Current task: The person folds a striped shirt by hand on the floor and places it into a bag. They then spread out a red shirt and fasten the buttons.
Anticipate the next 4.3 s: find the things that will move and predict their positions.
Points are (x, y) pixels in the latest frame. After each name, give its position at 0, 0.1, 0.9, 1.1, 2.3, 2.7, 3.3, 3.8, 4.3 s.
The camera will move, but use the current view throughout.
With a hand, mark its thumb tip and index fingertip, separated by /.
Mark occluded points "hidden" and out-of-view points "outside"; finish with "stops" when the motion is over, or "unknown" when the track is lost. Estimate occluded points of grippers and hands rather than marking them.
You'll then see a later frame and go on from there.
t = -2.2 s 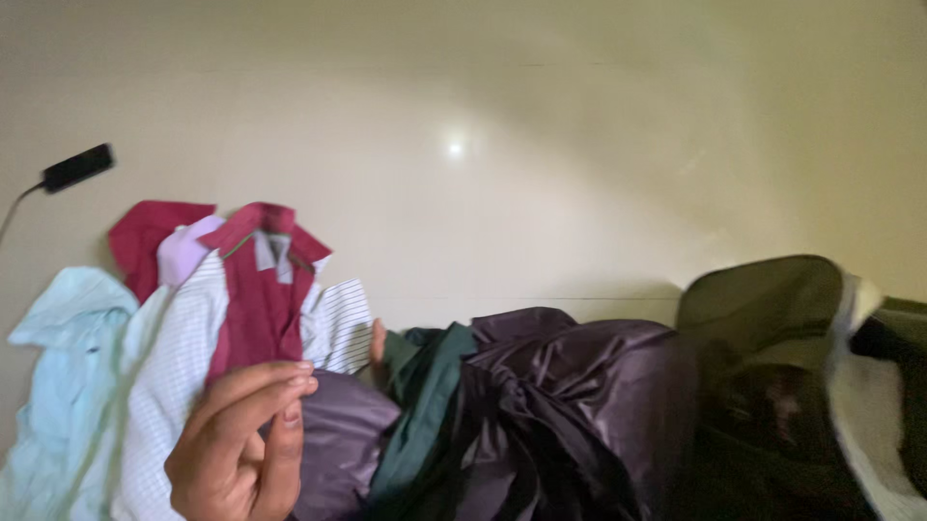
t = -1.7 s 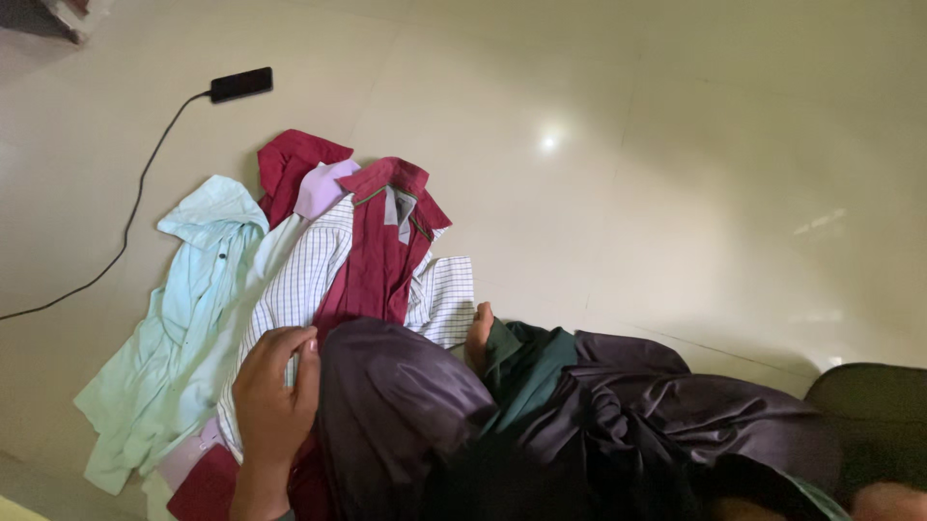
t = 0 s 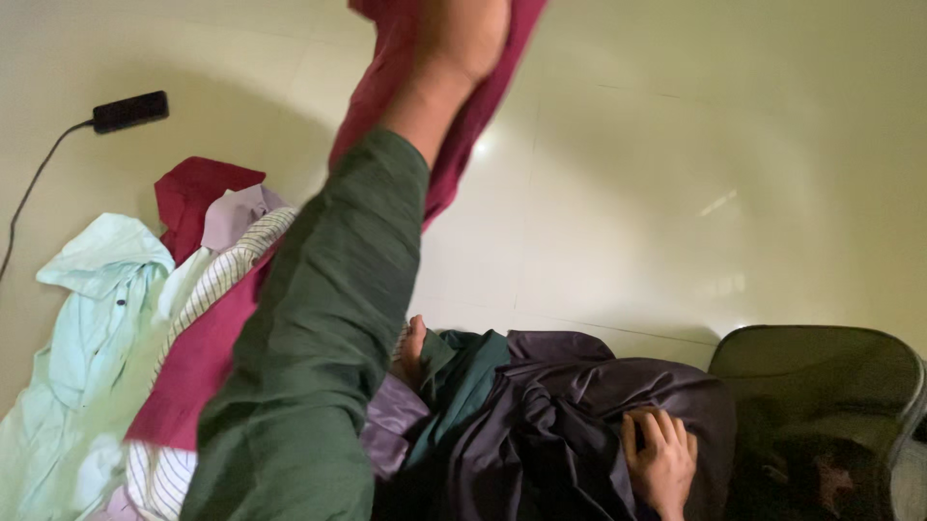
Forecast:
red shirt with grey pocket: (369, 109) (432, 125) (466, 243) (466, 239) (510, 338) (537, 391) (532, 415) (538, 393) (534, 370)
left hand: outside (594, 111)/(590, 82) (469, 327)/(480, 310) (477, 327)/(482, 307) (478, 509)/(498, 477) (321, 424)/(354, 408) (307, 377)/(318, 348) (323, 343)/(316, 295) (338, 341)/(335, 298)
right hand: (626, 419)/(631, 416) (625, 420)/(630, 416) (597, 277)/(614, 272) (576, 284)/(608, 271) (625, 341)/(613, 333) (846, 449)/(829, 433) (801, 479)/(777, 452) (833, 451)/(810, 432) (786, 428)/(774, 408)

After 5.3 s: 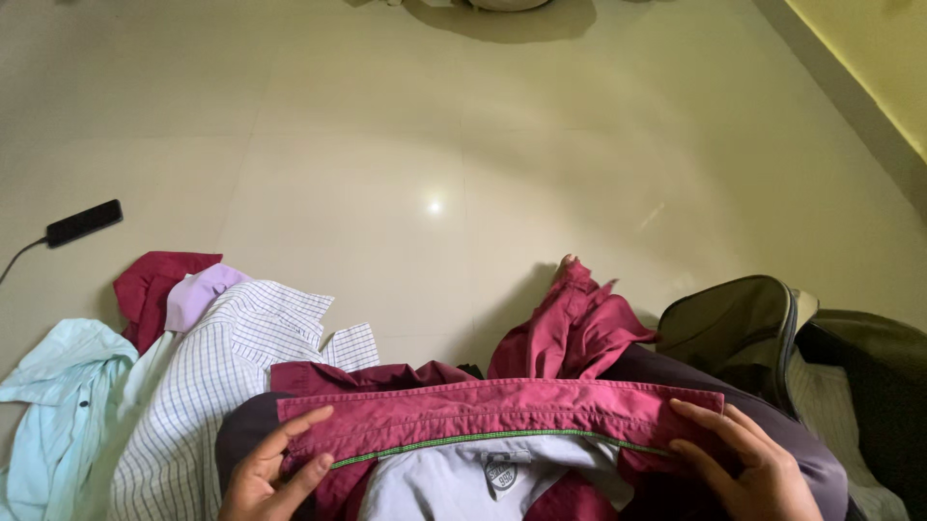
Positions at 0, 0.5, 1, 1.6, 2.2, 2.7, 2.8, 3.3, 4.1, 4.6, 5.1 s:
red shirt with grey pocket: (492, 411) (490, 414) (484, 402) (485, 367) (495, 339) (489, 310) (490, 321) (495, 342) (507, 370) (461, 350) (462, 336)
left hand: (320, 454)/(320, 413) (273, 471)/(269, 436) (271, 459)/(262, 437) (304, 358)/(297, 343) (312, 253)/(296, 258) (445, 235)/(445, 212) (479, 251)/(480, 214) (498, 287)/(510, 242) (474, 380)/(517, 344) (424, 411)/(458, 385) (398, 340)/(421, 299)
right hand: (677, 454)/(677, 407) (705, 439)/(706, 391) (730, 414)/(729, 396) (723, 349)/(734, 335) (711, 226)/(723, 230) (574, 247)/(571, 232) (552, 260)/(543, 245) (530, 278)/(523, 249) (517, 359)/(493, 338) (525, 327)/(506, 314) (513, 271)/(497, 255)

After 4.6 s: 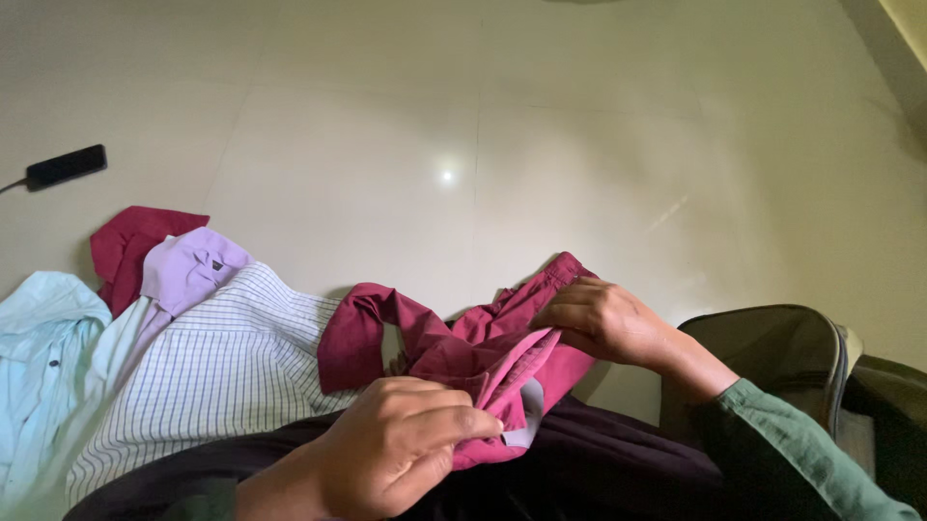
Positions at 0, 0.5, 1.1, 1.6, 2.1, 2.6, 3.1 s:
red shirt with grey pocket: (485, 369) (489, 354) (495, 361) (477, 347) (488, 355) (496, 359) (492, 369)
left hand: (445, 448)/(487, 425) (418, 363)/(443, 307) (482, 364)/(469, 321) (398, 273)/(396, 252) (413, 394)/(416, 362) (440, 405)/(449, 395) (404, 362)/(415, 343)
right hand: (554, 341)/(535, 325) (549, 279)/(532, 260) (514, 363)/(519, 337) (579, 327)/(573, 304) (561, 369)/(565, 334) (569, 366)/(553, 361) (545, 389)/(535, 358)

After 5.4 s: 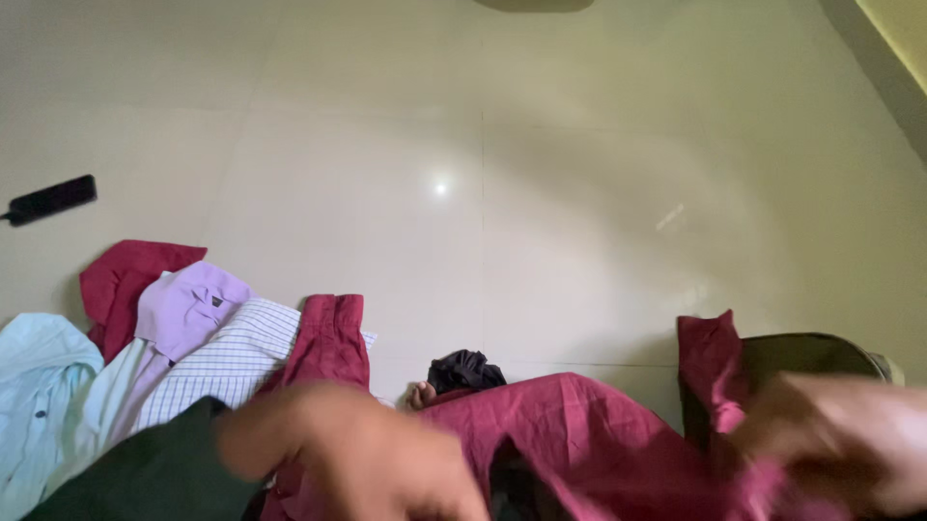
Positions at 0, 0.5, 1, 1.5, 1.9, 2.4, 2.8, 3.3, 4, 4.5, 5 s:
red shirt with grey pocket: (565, 441) (482, 260) (487, 232) (493, 247) (496, 245) (490, 233) (501, 231) (508, 240) (510, 243) (506, 241) (503, 250)
left hand: outside (407, 235)/(408, 196) (436, 355)/(433, 322) (499, 397)/(497, 390) (354, 262)/(353, 255) (295, 272)/(289, 274) (479, 283)/(475, 285) (479, 346)/(483, 333) (484, 357)/(490, 350) (477, 344)/(477, 327) (432, 333)/(416, 306)
right hand: (637, 419)/(623, 414) (557, 249)/(565, 221) (509, 366)/(510, 334) (583, 361)/(581, 353) (470, 378)/(472, 341) (469, 373)/(469, 336) (470, 375)/(472, 339) (542, 330)/(549, 321) (550, 327)/(554, 324) (495, 346)/(500, 343) (614, 347)/(621, 349)

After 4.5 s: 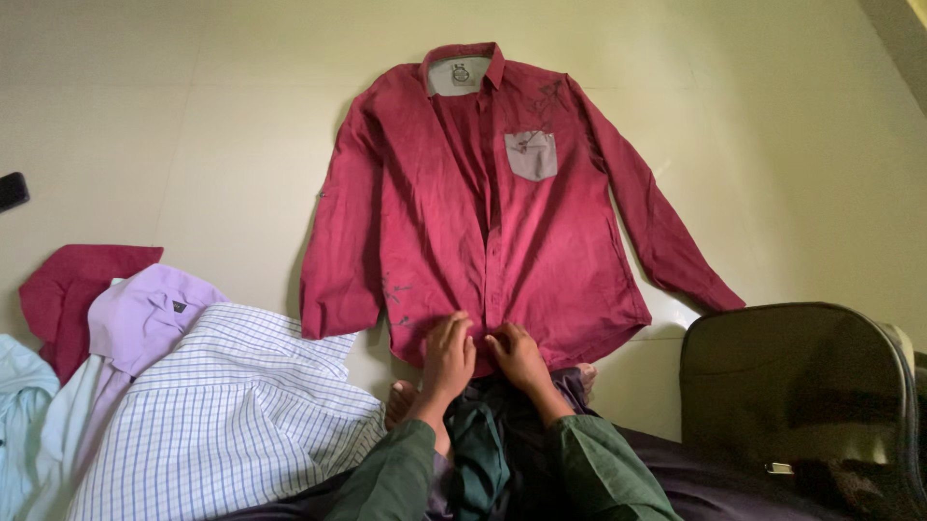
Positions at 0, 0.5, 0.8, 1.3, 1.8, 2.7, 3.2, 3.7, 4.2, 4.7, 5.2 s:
red shirt with grey pocket: (492, 217) (490, 224) (486, 219) (484, 212) (485, 224) (484, 238) (488, 235) (476, 208) stops
left hand: (471, 339)/(469, 320) (420, 330)/(399, 302) (422, 334)/(408, 317) (465, 312)/(461, 305) (480, 275)/(474, 275) (487, 278)/(490, 275) stops
right hand: (490, 337)/(496, 332) (620, 319)/(627, 319) (568, 305)/(574, 300) (485, 302)/(494, 296) (514, 275)/(510, 279) (501, 275)/(496, 274) (499, 283)/(495, 281) (504, 280)/(497, 279) (501, 287)/(496, 284) (506, 288)/(498, 282) (513, 280)/(503, 283)

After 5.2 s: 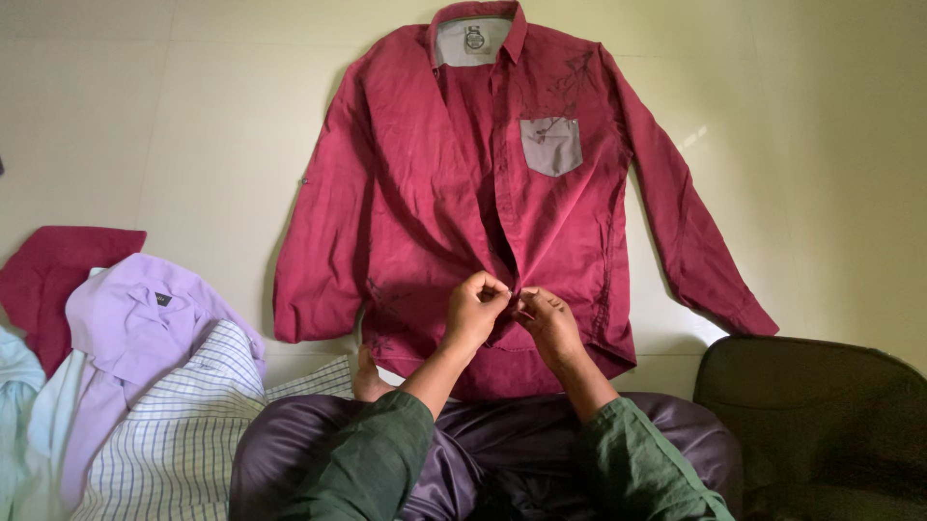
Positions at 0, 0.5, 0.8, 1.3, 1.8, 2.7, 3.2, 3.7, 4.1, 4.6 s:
left hand: (507, 292)/(506, 293) (507, 291)/(505, 291) (507, 290)/(504, 291) (502, 291)/(500, 292) (511, 289)/(501, 296) (504, 291)/(495, 288) (496, 294)/(495, 271) (484, 300)/(481, 292) (487, 295)/(489, 284) (498, 290)/(490, 286)
right hand: (532, 294)/(522, 297) (523, 292)/(517, 294) (514, 296)/(513, 294) (521, 300)/(511, 296) (508, 301)/(512, 300) (522, 299)/(517, 299) (520, 300)/(517, 280) (510, 301)/(525, 300) (511, 295)/(520, 286) (518, 283)/(524, 281)

